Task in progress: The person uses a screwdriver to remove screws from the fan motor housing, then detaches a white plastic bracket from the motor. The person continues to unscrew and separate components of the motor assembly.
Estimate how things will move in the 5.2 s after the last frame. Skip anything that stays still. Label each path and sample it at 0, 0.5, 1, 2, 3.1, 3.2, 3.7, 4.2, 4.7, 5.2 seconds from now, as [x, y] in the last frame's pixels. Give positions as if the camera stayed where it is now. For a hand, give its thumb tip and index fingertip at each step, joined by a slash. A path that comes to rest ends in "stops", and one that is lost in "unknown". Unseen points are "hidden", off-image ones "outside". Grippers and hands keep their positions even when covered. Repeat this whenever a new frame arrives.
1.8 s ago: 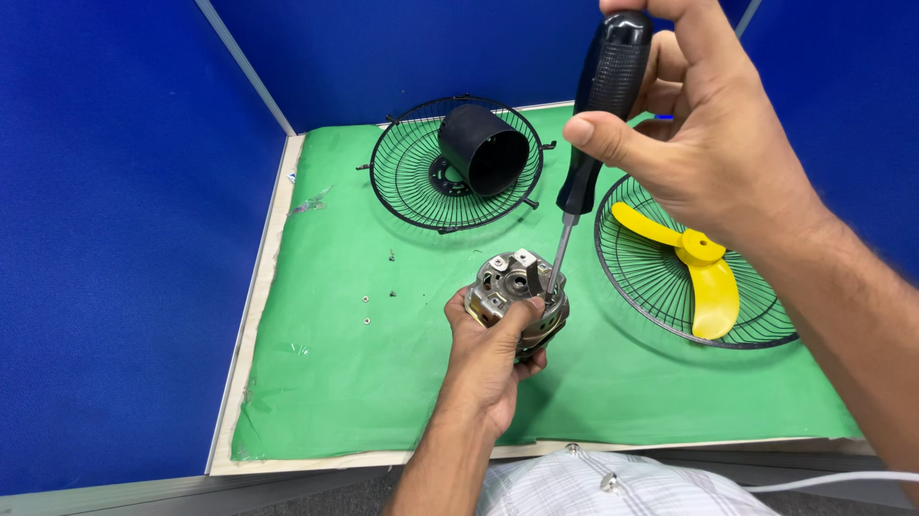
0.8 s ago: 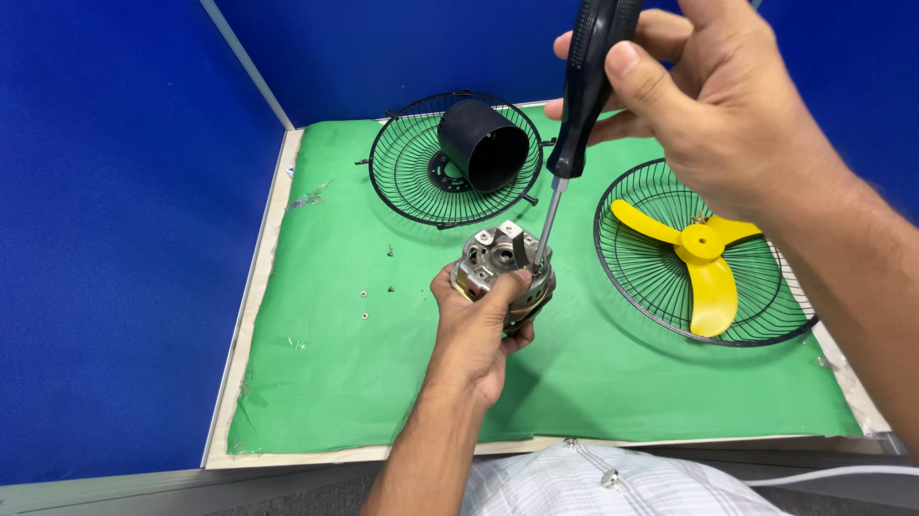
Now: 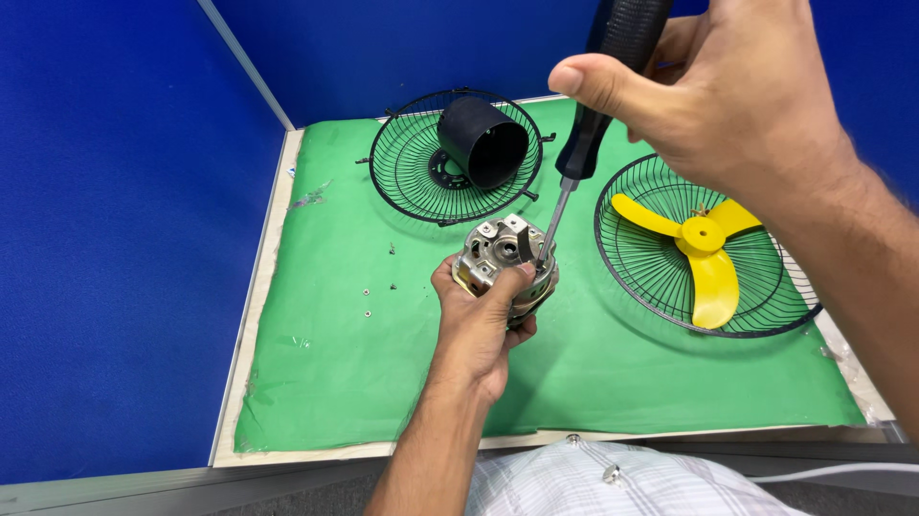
black-handled screwdriver: [592, 122] [578, 127] [598, 131] [601, 134] [567, 138] [571, 137] [571, 134] [564, 142] [577, 151] [582, 151]
metal fan motor: [505, 267] [504, 275] [514, 280] [524, 284] [508, 285] [510, 285] [505, 283] [506, 287] stops
left hand: [528, 267]/[474, 254] [525, 273]/[473, 263] [534, 278]/[481, 268] [546, 284]/[491, 269] [531, 286]/[476, 273] [533, 286]/[479, 273] [527, 283]/[475, 272] [528, 287]/[474, 276] [532, 292]/[478, 277] [533, 291]/[481, 279]
right hand: [581, 76]/[624, 33] [607, 51]/outside [590, 66]/[599, 4] [578, 82]/outside [576, 82]/outside [558, 96]/outside [589, 75]/outside [589, 69]/outside [617, 59]/[606, 4] [573, 91]/[612, 12]

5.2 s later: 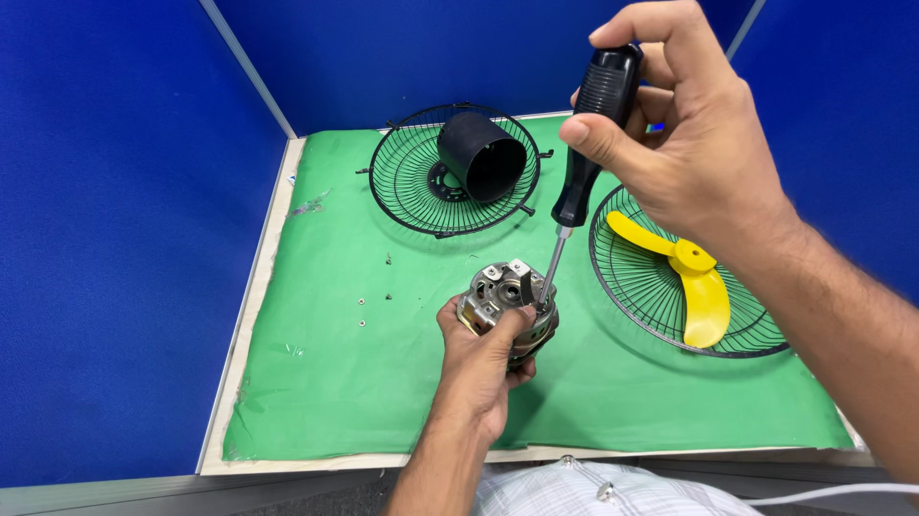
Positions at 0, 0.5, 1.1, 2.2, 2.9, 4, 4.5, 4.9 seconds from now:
black-handled screwdriver: [580, 176] [570, 176] [574, 152] [580, 152] [599, 147] [639, 332] [636, 340] [632, 349]
metal fan motor: [508, 310] [508, 309] [497, 290] [498, 280] [495, 282] [503, 290] [500, 297] [493, 287]
left hand: [530, 310]/[479, 296] [531, 312]/[478, 295] [519, 290]/[465, 276] [523, 280]/[466, 266] [523, 289]/[463, 267] [455, 269]/[505, 267] [451, 275]/[503, 278] [467, 272]/[468, 277]
right hand: [572, 119]/[610, 46] [554, 136]/[574, 38] [569, 109]/[598, 23] [614, 94]/[602, 36] [577, 88]/[626, 71] [535, 305]/[517, 249] [533, 313]/[520, 261] [535, 322]/[522, 256]

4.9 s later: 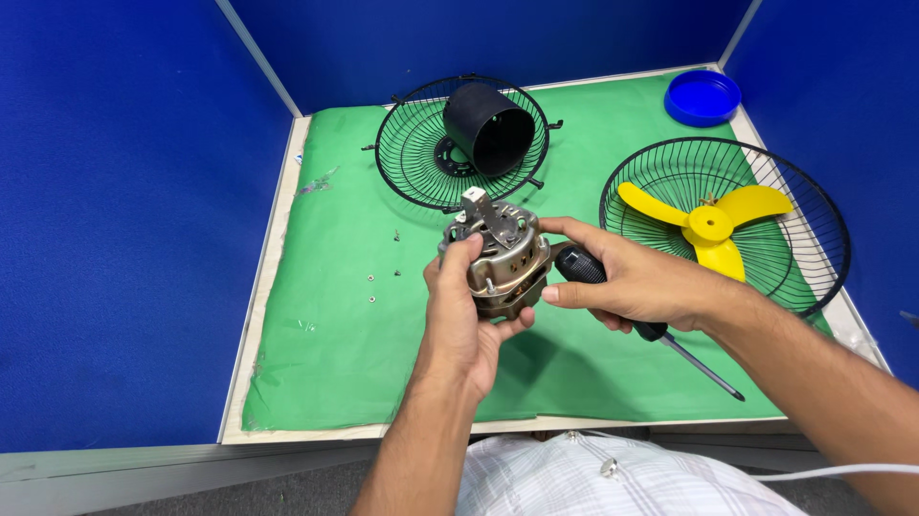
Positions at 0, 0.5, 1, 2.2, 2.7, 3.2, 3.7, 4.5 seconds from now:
black-handled screwdriver: [640, 318] [631, 312] [632, 279] [626, 252] [613, 320] [593, 331] [590, 341] [586, 346]
metal fan motor: [497, 258] [490, 244] [485, 251] [495, 215] [475, 269] [492, 290] [500, 284] [490, 272]
left hand: [470, 241]/[472, 248] [508, 245]/[451, 224] [501, 256]/[447, 229] [502, 257]/[452, 190] [509, 289]/[442, 245] [501, 343]/[509, 281] [516, 336]/[487, 256] [528, 270]/[451, 240]
right hand: [540, 293]/[527, 226] [547, 251]/[537, 215] [542, 243]/[538, 218] [535, 240]/[537, 204] [538, 280]/[533, 225] [506, 317]/[506, 260] [511, 315]/[520, 264] [513, 314]/[519, 271]

